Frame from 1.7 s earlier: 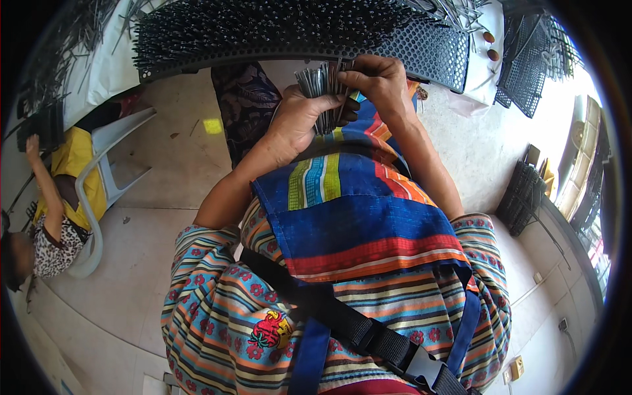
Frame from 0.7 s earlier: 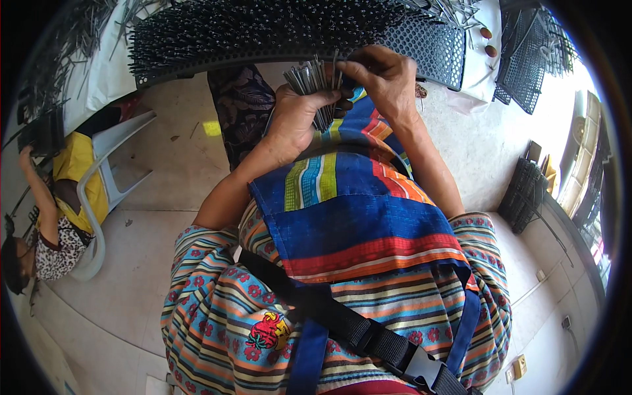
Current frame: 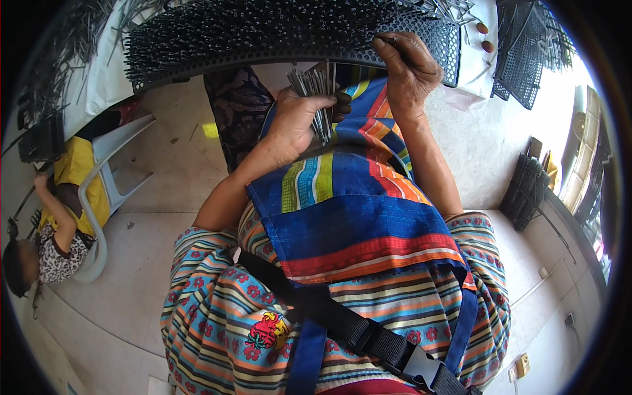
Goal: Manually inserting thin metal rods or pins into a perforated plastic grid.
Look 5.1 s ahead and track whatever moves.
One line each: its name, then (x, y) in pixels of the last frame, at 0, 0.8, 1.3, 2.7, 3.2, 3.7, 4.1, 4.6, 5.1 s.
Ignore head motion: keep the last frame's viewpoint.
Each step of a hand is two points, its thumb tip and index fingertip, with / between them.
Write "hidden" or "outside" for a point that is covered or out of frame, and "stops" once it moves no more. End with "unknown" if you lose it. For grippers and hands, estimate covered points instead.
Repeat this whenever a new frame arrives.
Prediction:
bundle of thin metal rods: (317, 97) (326, 98) (320, 103) (330, 98) (332, 102) (334, 94) (318, 92) (316, 98) (318, 92)
thin metal rod: hidden (358, 85) (387, 36) hidden hidden hidden hidden hidden hidden
thin metal rod: hidden hidden hidden hidden hidden (353, 80) (355, 75) (370, 42) hidden
left hand: (333, 98)/(339, 88) (347, 97)/(351, 87) (334, 107)/(342, 105) (345, 100)/(351, 93) (346, 103)/(354, 98) (349, 97)/(354, 84) (337, 91)/(339, 81) (328, 97)/(334, 93) (334, 97)/(341, 90)
right hand: (375, 45)/(380, 40) (358, 73)/(360, 75) (378, 41)/(383, 37) (389, 43)/(397, 40) (374, 49)/(379, 42) (368, 63)/(370, 59) (360, 64)/(361, 64) (362, 44)/(367, 38) (421, 45)/(438, 38)

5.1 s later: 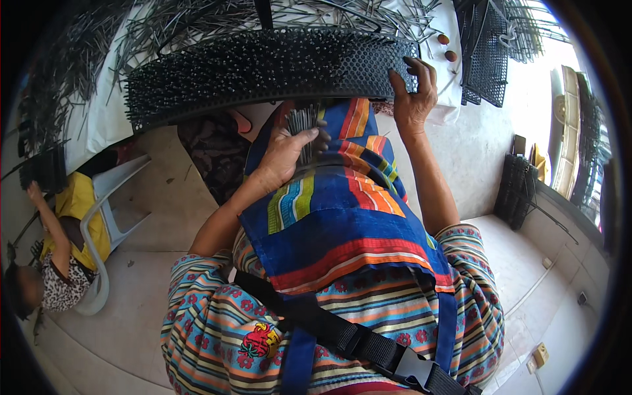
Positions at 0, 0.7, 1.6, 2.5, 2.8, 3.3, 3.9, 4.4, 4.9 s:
bundle of thin metal rods: (303, 129) (318, 121) (361, 96) (362, 90) (368, 90) (364, 126) (367, 93) stops
black perforated plastic grid: (274, 67) (270, 75) (250, 89) stops
thin metal rod: hidden hidden (402, 88) (399, 47) hidden hidden hidden hidden hidden
thin metal rod: hidden hidden hidden hidden (391, 88) (411, 49) (403, 53) hidden hidden
thin metal rod: hidden hidden hidden hidden hidden hidden hidden (397, 82) (408, 51)
left hand: (317, 133)/(323, 126) (330, 128)/(337, 123) (377, 94)/(378, 87) (375, 92)/(376, 82) (384, 91)/(385, 79) (373, 139)/(381, 134) (379, 104)/(381, 100) (384, 95)/(383, 85) (379, 97)/(377, 88)
right hand: (391, 73)/(406, 63) (390, 75)/(395, 80) (409, 73)/(407, 74) (396, 53)/(399, 49) (394, 67)/(396, 70) (420, 46)/(426, 47) (400, 55)/(405, 50) (405, 68)/(406, 66) (408, 54)/(411, 51)

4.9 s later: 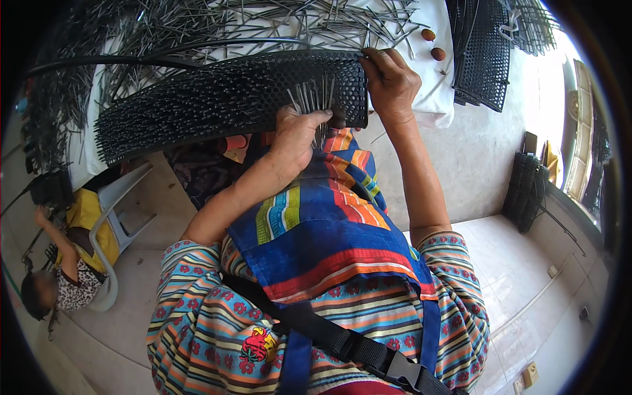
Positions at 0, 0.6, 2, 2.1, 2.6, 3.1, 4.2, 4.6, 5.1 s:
bundle of thin metal rods: (315, 107) (302, 117) (262, 128) (263, 127) (261, 126) (264, 129) (283, 159) (270, 123) (270, 120)
thin metal rod: hidden (331, 107) (276, 60) (272, 58) hidden hidden hidden hidden hidden
thin metal rod: hidden hidden hidden hidden hidden (282, 106) (285, 67) hidden hidden
left hand: (331, 113)/(330, 103) (319, 117)/(324, 105) (282, 129)/(280, 119) (282, 128)/(280, 119) (281, 127)/(279, 118) (284, 129)/(281, 113) (289, 175)/(298, 166) (281, 135)/(284, 123) (279, 130)/(285, 120)
right hand: (365, 59)/(367, 54) (329, 94)/(334, 97) (279, 65)/(280, 59) (277, 65)/(278, 59) (273, 72)/(273, 65) (279, 99)/(283, 97) (285, 73)/(289, 66) (285, 73)/(286, 67) (315, 71)/(317, 71)

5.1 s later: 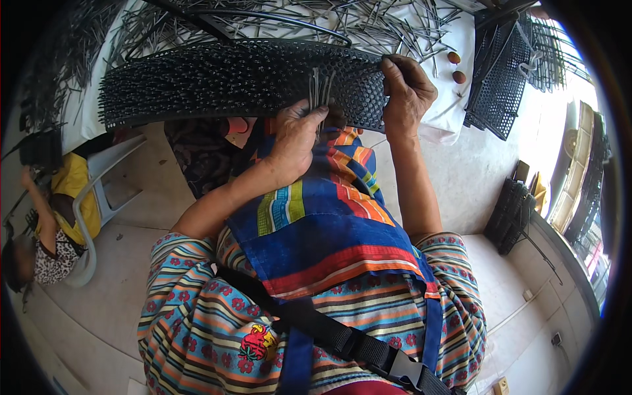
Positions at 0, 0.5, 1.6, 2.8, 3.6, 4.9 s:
bundle of thin metal rods: (319, 99) (324, 101) (334, 103) (331, 100) (336, 99) (348, 114)
thin metal rod: hidden hidden hidden (343, 95) (391, 70) hidden
left hand: (327, 111)/(334, 102) (332, 110)/(338, 103) (339, 113)/(347, 106) (340, 105)/(347, 103) (343, 109)/(352, 102) (355, 115)/(364, 113)
right hand: (380, 64)/(382, 64) (361, 61)/(365, 56) (348, 92)/(350, 92) (343, 98)/(346, 97) (387, 72)/(392, 67) (356, 96)/(361, 98)

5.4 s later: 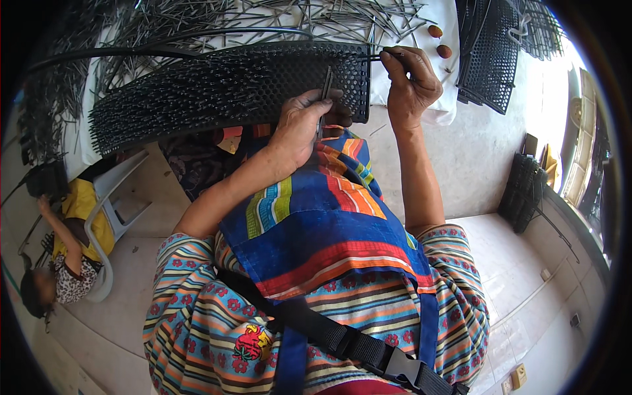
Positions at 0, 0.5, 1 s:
right hand: (383, 56)/(388, 54) (371, 58)/(376, 52) (364, 57)/(366, 49)

